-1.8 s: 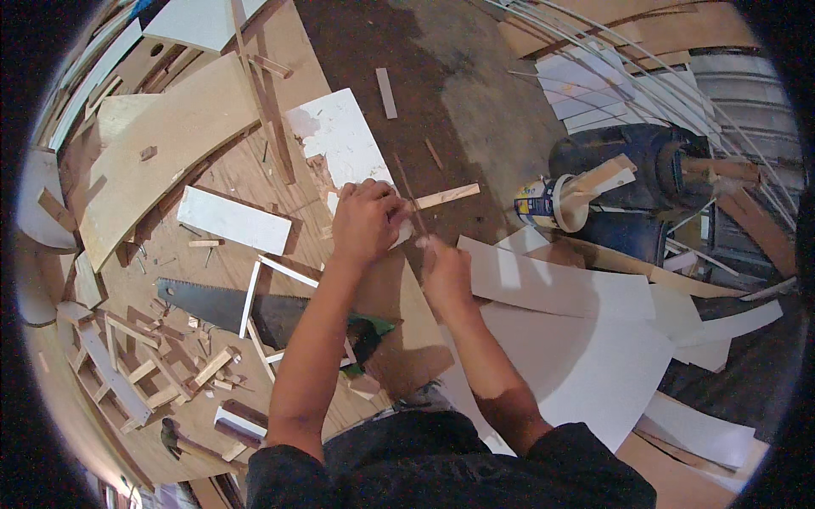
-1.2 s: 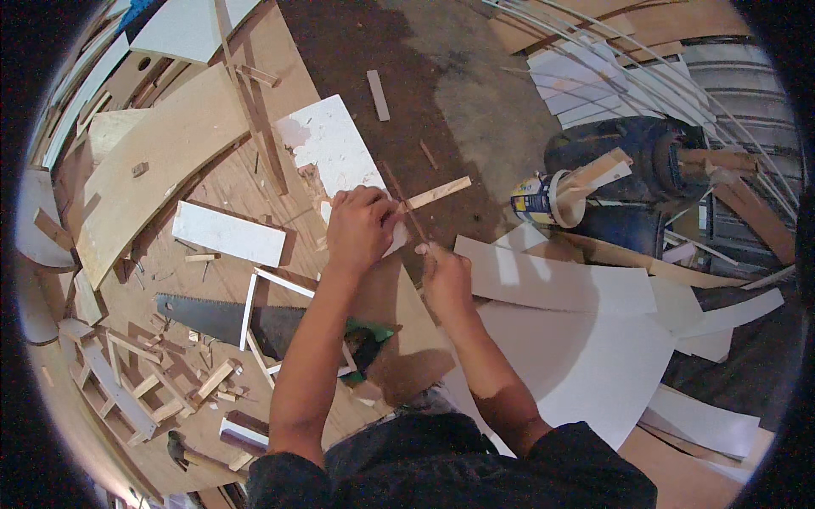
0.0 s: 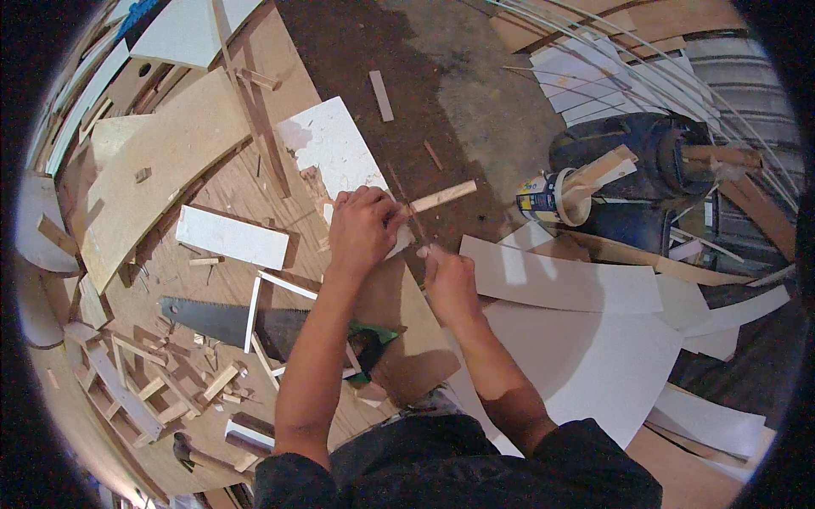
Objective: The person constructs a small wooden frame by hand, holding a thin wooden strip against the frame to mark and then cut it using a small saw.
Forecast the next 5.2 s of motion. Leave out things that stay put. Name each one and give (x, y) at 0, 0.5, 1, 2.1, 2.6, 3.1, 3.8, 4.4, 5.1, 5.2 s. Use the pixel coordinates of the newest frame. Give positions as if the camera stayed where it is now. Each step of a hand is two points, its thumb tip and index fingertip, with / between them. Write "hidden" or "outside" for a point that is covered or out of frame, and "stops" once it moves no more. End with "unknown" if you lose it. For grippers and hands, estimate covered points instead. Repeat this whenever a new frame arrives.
thin hacksaw blade: (407, 205) (416, 225) (411, 213) (412, 209) (417, 216) (418, 218) (423, 224) stops
right hand: (429, 260)/(423, 257) (436, 263)/(433, 259) (434, 234)/(448, 235) (430, 225)/(448, 222) (438, 231)/(445, 228) (435, 237)/(450, 238) (432, 241)/(444, 242) (435, 241)/(451, 243) (428, 241)/(445, 242) (428, 245)/(446, 246)

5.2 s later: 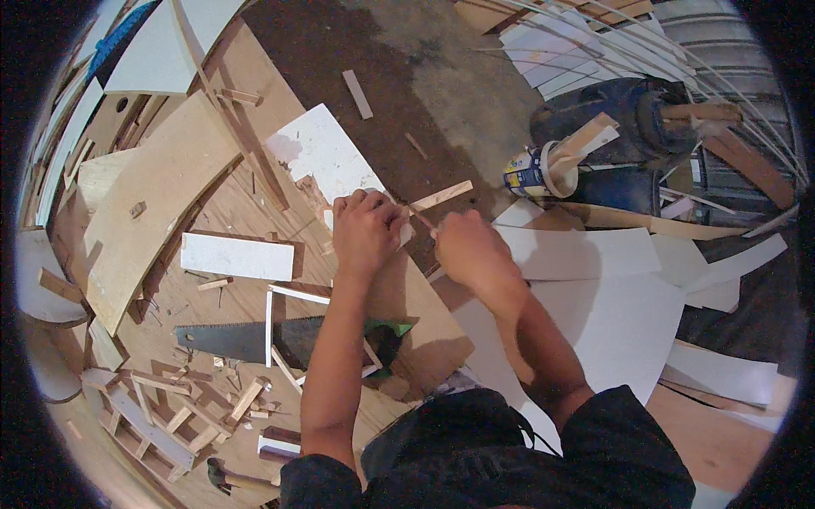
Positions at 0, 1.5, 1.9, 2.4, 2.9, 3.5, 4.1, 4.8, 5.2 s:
thin wooden strip: (427, 202) (428, 202) (428, 203) (425, 201) (426, 204) (421, 199) (415, 189) (411, 188) (411, 183)
thin hacksaw blade: (419, 216) (421, 215) (427, 219) (421, 220) (412, 213) (394, 194) (388, 190) (378, 187) (389, 192)
left hand: (400, 216)/(393, 213) (400, 215)/(394, 212) (399, 217)/(394, 214) (398, 216)/(392, 213) (399, 218)/(393, 214) (394, 216)/(390, 214) (394, 207)/(386, 207) (391, 208)/(385, 204) (386, 203)/(380, 201)
right hand: (432, 234)/(449, 233) (443, 233)/(457, 235) (445, 235)/(457, 239) (445, 241)/(457, 248) (430, 243)/(436, 249) (423, 243)/(420, 241) (418, 235)/(417, 234) (411, 229)/(410, 226) (419, 234)/(418, 236)

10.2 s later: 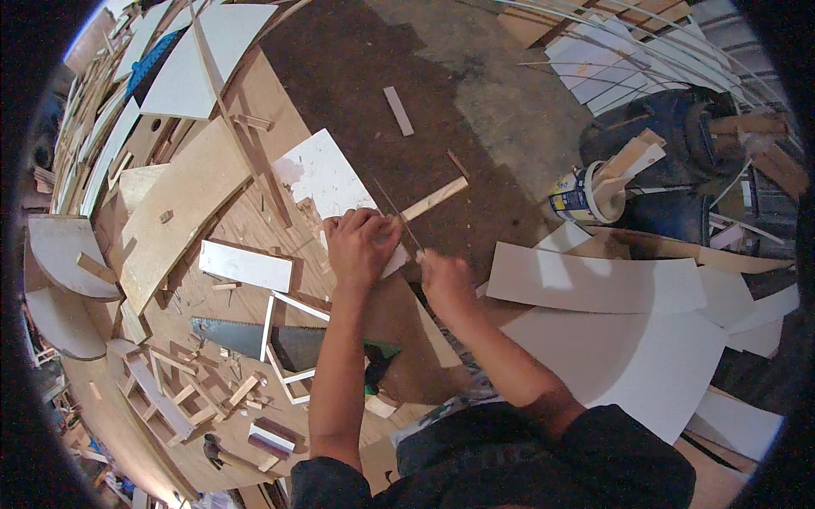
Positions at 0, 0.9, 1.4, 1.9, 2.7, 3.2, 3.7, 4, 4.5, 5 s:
thin wooden strip: (418, 207) (420, 205) (424, 204) (382, 219) (167, 425) (180, 437) (281, 392) (363, 255) (415, 212) (417, 215)
thin hacksaw blade: (399, 215) (394, 201) (418, 233) (432, 272) (240, 385) (240, 435) (362, 404) (454, 292) (407, 215) (388, 201)
left hand: (397, 226)/(386, 221) (396, 223)/(388, 222) (398, 221)/(387, 221) (361, 263)/(351, 255) (183, 458)/(191, 448) (191, 464)/(201, 453) (270, 425)/(254, 401) (339, 301)/(325, 280) (389, 236)/(386, 222) (391, 235)/(387, 223)
right hand: (421, 256)/(420, 257) (419, 247)/(419, 254) (447, 278)/(445, 277) (467, 324)/(459, 322) (289, 425)/(297, 413) (288, 479)/(288, 462) (390, 453)/(381, 430) (469, 359)/(457, 345) (435, 267)/(431, 259) (416, 249)/(414, 241)

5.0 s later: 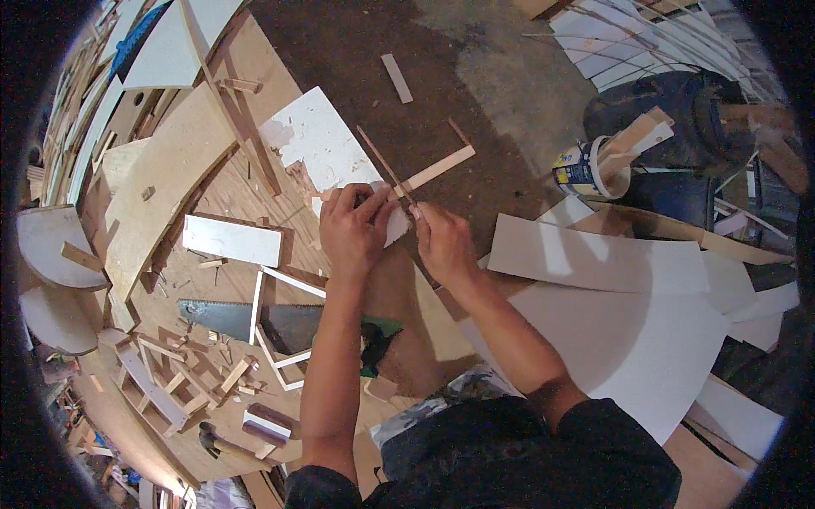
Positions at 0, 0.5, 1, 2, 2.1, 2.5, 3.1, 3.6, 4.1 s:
thin hacksaw blade: (386, 165) (384, 160) (395, 170) (395, 168) (405, 183) (396, 173) (396, 174) (407, 188) (401, 177)
right hand: (417, 217)/(415, 209) (416, 217)/(416, 217) (424, 224)/(423, 221) (431, 224)/(428, 220) (432, 237)/(428, 231) (425, 229)/(425, 231) (433, 235)/(427, 227) (432, 238)/(430, 235) (435, 236)/(429, 225)

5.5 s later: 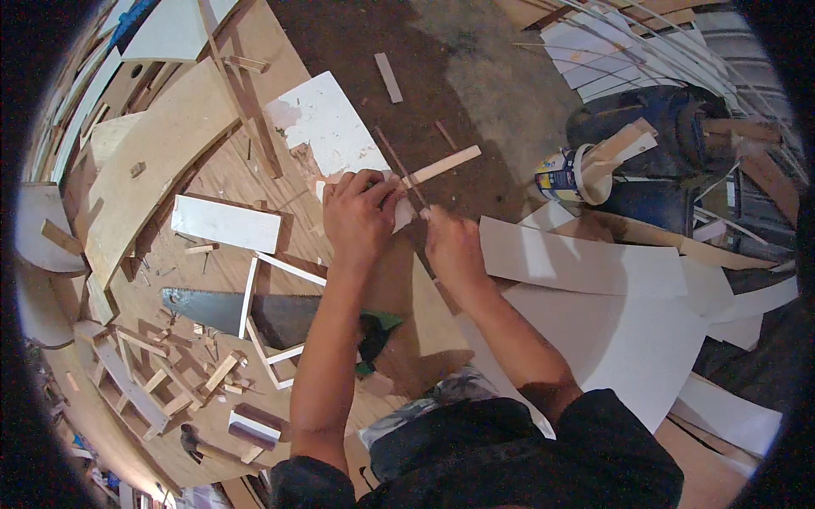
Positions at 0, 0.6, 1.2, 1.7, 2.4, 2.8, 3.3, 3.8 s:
thin hacksaw blade: (401, 167) (403, 176) (405, 178) (405, 173) (409, 182) (407, 178) (408, 182) (410, 188)

